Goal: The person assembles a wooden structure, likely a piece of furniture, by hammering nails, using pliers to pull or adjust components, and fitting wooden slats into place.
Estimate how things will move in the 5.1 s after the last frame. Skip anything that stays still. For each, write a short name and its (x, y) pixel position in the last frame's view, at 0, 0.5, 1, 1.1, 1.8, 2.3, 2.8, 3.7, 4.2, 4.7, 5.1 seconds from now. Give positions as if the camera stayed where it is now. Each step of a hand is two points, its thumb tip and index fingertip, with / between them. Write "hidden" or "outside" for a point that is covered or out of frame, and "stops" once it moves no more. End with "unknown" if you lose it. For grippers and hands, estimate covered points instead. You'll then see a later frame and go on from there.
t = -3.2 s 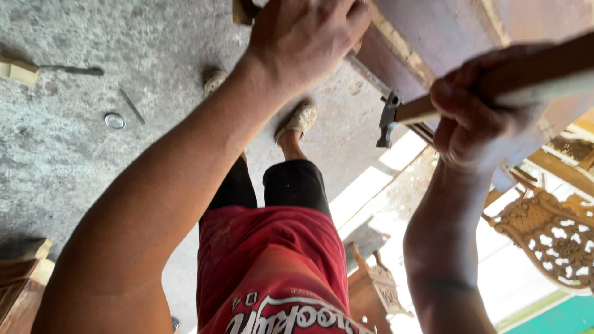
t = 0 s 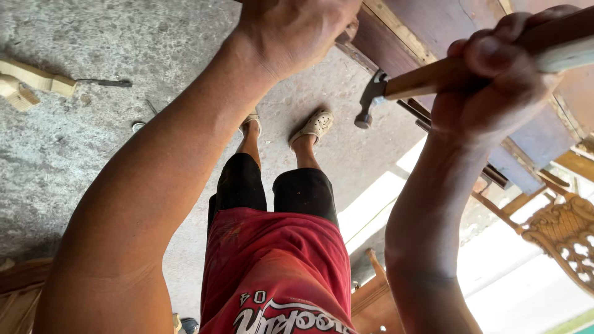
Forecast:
claw hammer with light wooden handle: (455, 74) (475, 79) (471, 63) (476, 51) (524, 68) (416, 43) (518, 121) (239, 190) (247, 162) (230, 157) (240, 164)
short chisel with dark wooden handle: hidden hidden (340, 27) (340, 23) (335, 18) (337, 14) (340, 9) (452, 147) (360, 127) (353, 127) (345, 124)
right hand: (482, 43)/(532, 9) (468, 63)/(523, 27) (453, 14)/(466, 19) (438, 20)/(454, 38) (409, 80)/(414, 40) (371, 77)/(350, 29) (448, 132)/(455, 118) (217, 196)/(238, 186) (226, 150)/(240, 148) (216, 140)/(222, 142) (223, 150)/(236, 148)

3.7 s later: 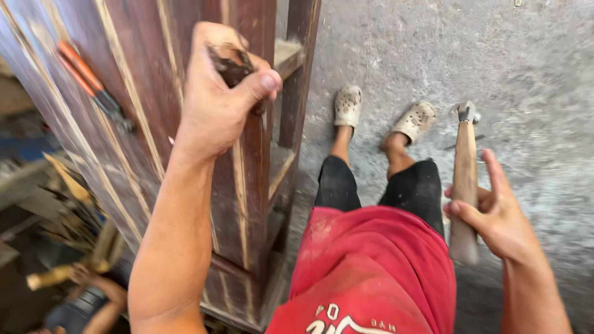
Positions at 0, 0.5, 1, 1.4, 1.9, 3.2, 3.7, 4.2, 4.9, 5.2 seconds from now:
claw hammer with light wooden handle: (465, 172) (411, 167) (408, 180) (407, 181) (353, 179) (349, 182) (271, 177) (134, 190) (139, 168) (139, 168)
short chisel with dark wooden handle: (237, 74) (314, 103) (314, 117) (315, 124) (313, 128) (305, 126) (293, 134) (276, 133) (277, 134) (277, 140)
left hand: (281, 83)/(254, 53) (315, 129)/(321, 95) (312, 140)/(326, 107) (310, 145)/(326, 112) (305, 153)/(327, 122) (300, 150)/(313, 122) (262, 201)/(259, 166) (130, 170)/(118, 169) (276, 68)/(211, 12) (263, 75)/(218, 26)
right hand: (458, 201)/(478, 157) (396, 188)/(405, 166) (389, 190)/(399, 179) (392, 194)/(397, 176) (344, 188)/(367, 161) (344, 189)/(365, 158) (273, 219)/(284, 176) (291, 137)/(294, 118) (298, 137)/(298, 125) (294, 139)/(294, 130)

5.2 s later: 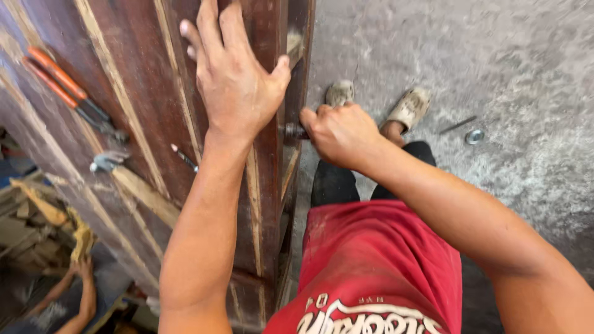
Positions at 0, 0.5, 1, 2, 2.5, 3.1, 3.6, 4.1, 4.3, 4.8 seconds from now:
short chisel with dark wooden handle: (299, 132) (303, 133) (301, 145) (301, 161) (299, 158) (297, 158) (294, 156) (288, 157) (290, 156) (294, 156)
long wooden slat: (274, 46) (274, 46) (274, 46) (274, 46) (274, 46) (274, 46) (274, 46) (274, 46) (274, 46) (250, 54)
left hand: (283, 58)/(233, 0) (282, 58)/outside (274, 60)/outside (267, 67)/outside (268, 63)/(235, 1) (262, 70)/outside (278, 65)/(240, 0) (268, 66)/outside (277, 63)/(240, 4) (261, 74)/outside
right hand: (315, 129)/(314, 119) (321, 139)/(302, 111) (322, 152)/(307, 125) (323, 170)/(299, 143) (325, 166)/(300, 142) (318, 162)/(299, 140) (312, 156)/(292, 137) (308, 161)/(289, 138) stops

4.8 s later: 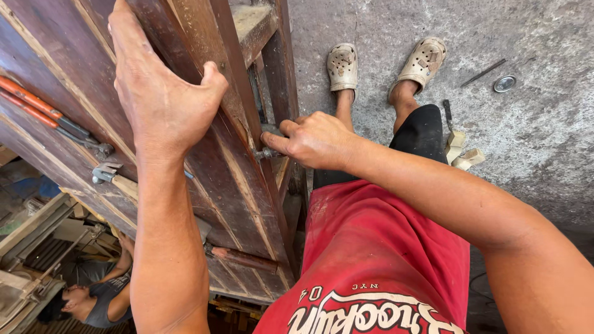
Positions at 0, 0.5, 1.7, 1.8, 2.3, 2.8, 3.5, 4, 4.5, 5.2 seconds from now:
short chisel with dark wooden handle: (270, 153) (268, 164) (280, 194) (280, 201) (281, 205) (282, 206) (340, 210) (395, 264) (309, 230) outside
long wooden slat: (190, 56) (189, 60) (190, 83) (190, 84) (177, 98) (177, 91) (126, 192) (147, 223) (149, 250) (178, 210)
right hand: (292, 151)/(264, 137) (292, 161)/(272, 143) (298, 188)/(281, 173) (297, 194)/(281, 179) (297, 200)/(285, 185) (298, 198)/(291, 189) (368, 203)/(366, 189) (418, 236)/(423, 207) (355, 206)/(351, 171) outside

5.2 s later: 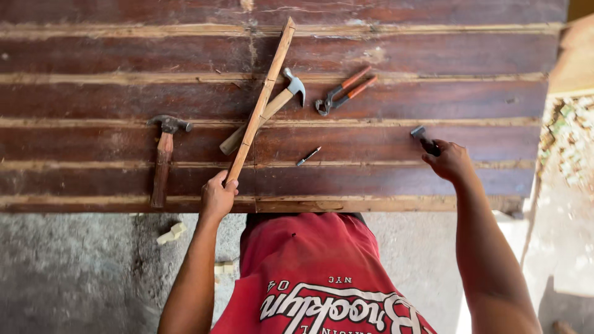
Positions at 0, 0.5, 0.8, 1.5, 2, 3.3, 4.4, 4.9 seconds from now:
short chisel with dark wooden handle: (427, 142) (451, 121) stops
long wooden slat: (253, 125) (256, 145) (272, 153) (282, 188) (282, 189) (214, 199) (192, 161) (200, 161)
orange-handled pincer pliers: (343, 92) (344, 87) (362, 120) (354, 207) (351, 222) (332, 184) (362, 195) (347, 208)
left hand: (236, 181)/(230, 171) (250, 206)/(245, 195) (255, 200)/(252, 187) (283, 191)/(290, 184) (283, 205)/(294, 186) (265, 178)/(272, 152) (239, 161)/(252, 150) (239, 168)/(252, 144)
right hand: (423, 155)/(432, 142) (349, 95)/(339, 74) (362, 134)/(368, 130) (357, 227)/(353, 198) (353, 241)/(350, 215) (343, 203)/(340, 196) (366, 197)/(363, 184) (349, 222)/(352, 204)

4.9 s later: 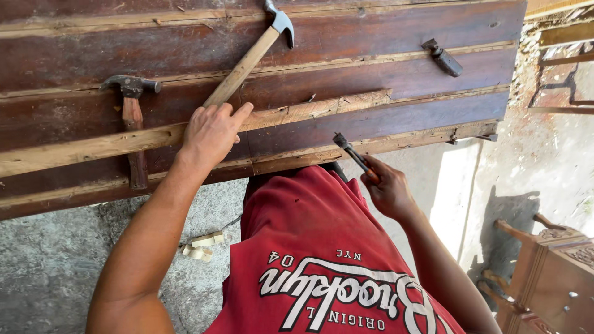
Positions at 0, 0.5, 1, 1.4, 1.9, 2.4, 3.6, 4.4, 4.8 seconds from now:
long wooden slat: (190, 133) (246, 129) (247, 131) (248, 127) (248, 127) (248, 127) (343, 166) (358, 165) (329, 136)
orange-handled pincer pliers: (360, 161) (366, 173) (363, 187) (354, 188) (336, 191) (340, 186) (401, 114) (445, 132) (439, 152)
left hand: (237, 135)/(249, 106) (280, 134)/(271, 111) (290, 114)/(281, 109) (323, 166)/(329, 155) (302, 182)/(304, 175) (246, 197)/(247, 191) (358, 174)/(364, 145) (374, 182)/(385, 145) (343, 155)/(330, 135)
right hand: (365, 174)/(366, 156) (364, 189)/(365, 185) (363, 202)/(363, 183) (358, 204)/(353, 184) (343, 207)/(331, 187) (349, 207)/(337, 182) (394, 144)/(415, 108) (439, 156)/(456, 138) (438, 187)/(442, 161)

